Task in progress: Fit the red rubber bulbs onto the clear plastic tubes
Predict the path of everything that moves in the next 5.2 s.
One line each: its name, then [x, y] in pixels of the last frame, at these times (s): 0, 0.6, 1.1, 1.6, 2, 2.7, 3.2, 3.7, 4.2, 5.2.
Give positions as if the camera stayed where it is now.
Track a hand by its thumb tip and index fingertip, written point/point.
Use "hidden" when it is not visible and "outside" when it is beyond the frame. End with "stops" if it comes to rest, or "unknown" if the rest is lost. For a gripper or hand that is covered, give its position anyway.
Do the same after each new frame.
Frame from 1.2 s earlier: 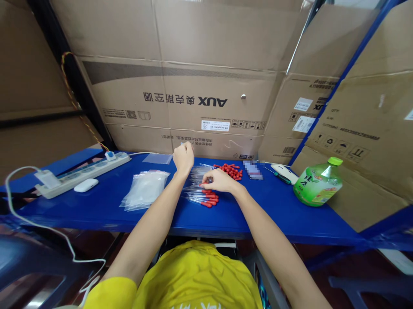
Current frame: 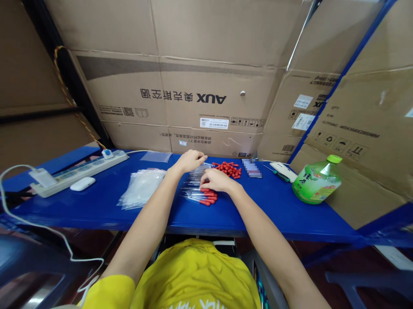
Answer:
clear plastic tube: hidden hidden hidden hidden hidden hidden hidden [202, 175] [217, 155] [215, 156]
red rubber bulb: hidden hidden hidden hidden hidden hidden hidden [219, 162] [231, 154] [226, 156]
left hand: [207, 157]/[201, 166] [207, 156]/[201, 165] [207, 156]/[201, 165] [201, 172]/[202, 171] [198, 192]/[198, 183] [195, 183]/[192, 183] [195, 186]/[194, 187] [205, 178]/[202, 178] [219, 154]/[218, 157] [216, 158]/[215, 163]
right hand: [201, 187]/[201, 188] [209, 179]/[208, 180] [205, 180]/[204, 181] [205, 178]/[206, 179] [204, 176]/[205, 178] [202, 174]/[204, 175] [203, 173]/[205, 175] [218, 154]/[219, 158] [231, 153]/[229, 156] [225, 159]/[223, 156]

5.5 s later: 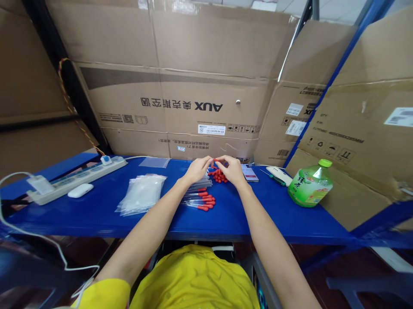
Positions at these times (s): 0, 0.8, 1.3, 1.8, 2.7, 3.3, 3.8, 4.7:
left hand: [213, 160]/[214, 166] [215, 159]/[215, 166] [214, 157]/[219, 160] [215, 160]/[216, 165] [212, 160]/[213, 164] [213, 162]/[213, 167] stops

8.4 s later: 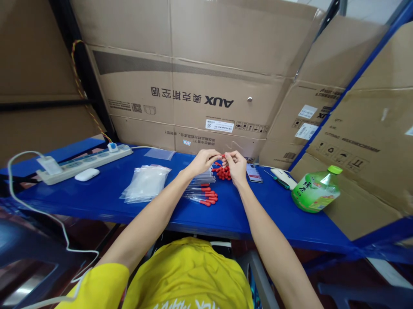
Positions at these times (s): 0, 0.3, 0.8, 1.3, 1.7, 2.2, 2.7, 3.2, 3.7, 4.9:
clear plastic tube: [219, 155] [218, 156] [219, 155] [219, 154] [213, 156] [212, 156] [211, 155] [219, 149] [226, 158] [210, 152]
red rubber bulb: [224, 155] [224, 157] [225, 156] [219, 143] [209, 148] [209, 149] [207, 148] [217, 139] [238, 160] [219, 154]
left hand: [223, 157]/[223, 162] [222, 158]/[223, 162] [221, 156]/[221, 160] [222, 150]/[223, 151] [211, 142]/[211, 147] [210, 144]/[210, 149] [210, 143]/[210, 148] [215, 146]/[219, 148] [222, 152]/[221, 158] [195, 141]/[195, 149]
right hand: [226, 153]/[227, 157] [225, 153]/[226, 157] [227, 152]/[226, 154] [218, 157]/[216, 164] [215, 161]/[213, 168] [214, 158]/[213, 167] [214, 158]/[213, 168] [221, 153]/[216, 161] [222, 154]/[222, 156] [217, 157]/[217, 153]

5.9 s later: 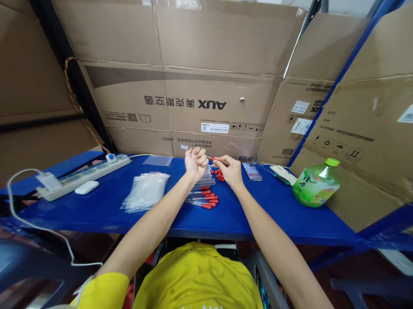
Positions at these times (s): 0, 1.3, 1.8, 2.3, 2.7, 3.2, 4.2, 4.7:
clear plastic tube: [206, 157] [208, 155] [203, 174] [200, 186] [200, 188] stops
red rubber bulb: [214, 159] [216, 156] [210, 170] [207, 185] [208, 188] stops
right hand: [214, 161]/[214, 161] [217, 158]/[217, 157] [208, 175]/[208, 174] [209, 183]/[206, 187] [213, 188]/[208, 187] [217, 181]/[215, 180] [222, 179]/[225, 175] [225, 173]/[224, 172]

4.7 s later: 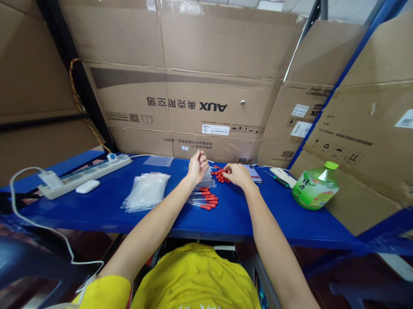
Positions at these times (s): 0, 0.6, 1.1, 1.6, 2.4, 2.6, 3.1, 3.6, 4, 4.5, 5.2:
red rubber bulb: [225, 170] [219, 163] [216, 161] [215, 159] [214, 160] [214, 160] [213, 162] [212, 164] [212, 165] [213, 167] [217, 160]
left hand: [201, 148]/[203, 154] [201, 151]/[201, 150] [204, 153]/[204, 154] [203, 152]/[200, 155] [203, 154]/[197, 157] [202, 154]/[197, 156] [202, 153]/[196, 156] [202, 154]/[195, 156] [204, 157]/[198, 159] [207, 159]/[200, 160] [195, 143]/[201, 151]
right hand: [225, 175]/[224, 173] [224, 164]/[219, 162] [215, 164]/[218, 161] [212, 162]/[214, 162] [212, 162]/[213, 162] [213, 162]/[213, 162] [212, 164]/[212, 164] [211, 165]/[210, 166] [211, 166]/[210, 167] [213, 167]/[212, 171] [216, 160]/[216, 159]

